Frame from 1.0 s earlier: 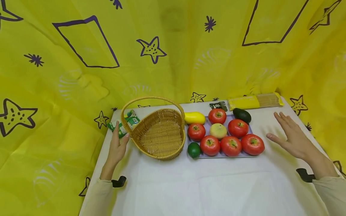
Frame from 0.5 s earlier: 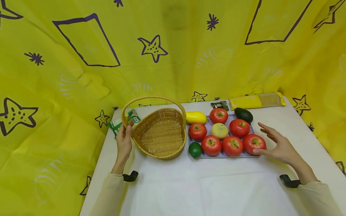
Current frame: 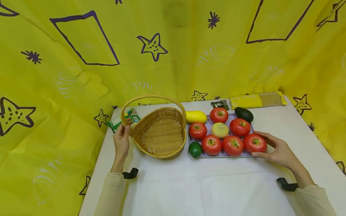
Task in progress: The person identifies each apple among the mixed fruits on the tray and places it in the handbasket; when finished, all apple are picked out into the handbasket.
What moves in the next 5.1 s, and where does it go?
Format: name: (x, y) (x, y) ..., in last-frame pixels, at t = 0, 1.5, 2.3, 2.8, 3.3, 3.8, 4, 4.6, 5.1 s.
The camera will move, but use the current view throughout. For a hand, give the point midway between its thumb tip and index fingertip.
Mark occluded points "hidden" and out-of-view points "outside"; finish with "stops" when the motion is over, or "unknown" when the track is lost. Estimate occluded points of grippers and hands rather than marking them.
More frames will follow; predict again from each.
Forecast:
red apple: (255, 144) (244, 136) (217, 130) (197, 130) (187, 133) (173, 134) (168, 133) (158, 127) (155, 124)
right hand: (256, 143) (246, 133) (217, 128) (197, 129) (186, 131) (172, 133) (167, 132) (157, 126) (155, 123)

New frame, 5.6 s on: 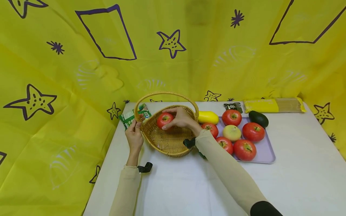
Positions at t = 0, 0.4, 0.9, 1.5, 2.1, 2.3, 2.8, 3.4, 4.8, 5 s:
right hand: (165, 121) (165, 121) (165, 123) (165, 121) (163, 122) (163, 122) (165, 120) (191, 133) (248, 148) (247, 149)

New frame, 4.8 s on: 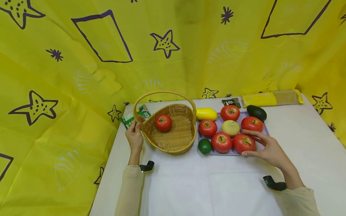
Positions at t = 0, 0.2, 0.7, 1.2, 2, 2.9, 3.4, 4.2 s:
red apple: (244, 143) (244, 143) (244, 143) (244, 144) (244, 136) (218, 137) (198, 136) (179, 132)
right hand: (246, 142) (245, 143) (244, 144) (245, 144) (247, 135) (219, 134) (199, 135) (179, 131)

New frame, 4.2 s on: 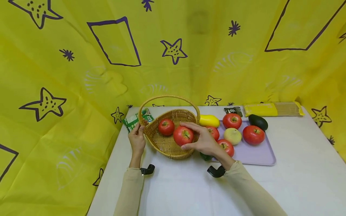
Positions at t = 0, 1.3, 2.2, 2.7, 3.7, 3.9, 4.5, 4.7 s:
red apple: (183, 136) (178, 121) (179, 121) (178, 123) (178, 123) (182, 124) stops
right hand: (182, 136) (178, 121) (179, 122) (179, 124) (178, 122) (177, 122) (210, 127) (224, 124)

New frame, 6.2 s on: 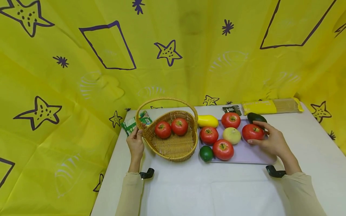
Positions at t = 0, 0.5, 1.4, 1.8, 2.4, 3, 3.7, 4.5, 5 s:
red apple: (253, 133) (253, 137) (255, 138) (250, 135) (243, 130) (218, 134) (196, 138) (178, 140) (171, 140)
right hand: (254, 132) (253, 136) (256, 134) (251, 131) (245, 128) (221, 131) (197, 136) (178, 139) (171, 140)

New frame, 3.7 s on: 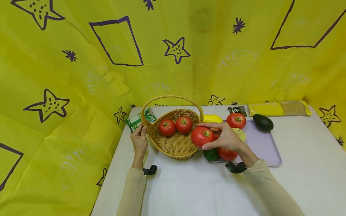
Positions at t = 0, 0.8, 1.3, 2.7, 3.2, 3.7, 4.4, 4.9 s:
red apple: (203, 137) (185, 138) (177, 138) (172, 140) (170, 142) (169, 144) stops
right hand: (202, 136) (183, 138) (176, 138) (171, 140) (170, 142) stops

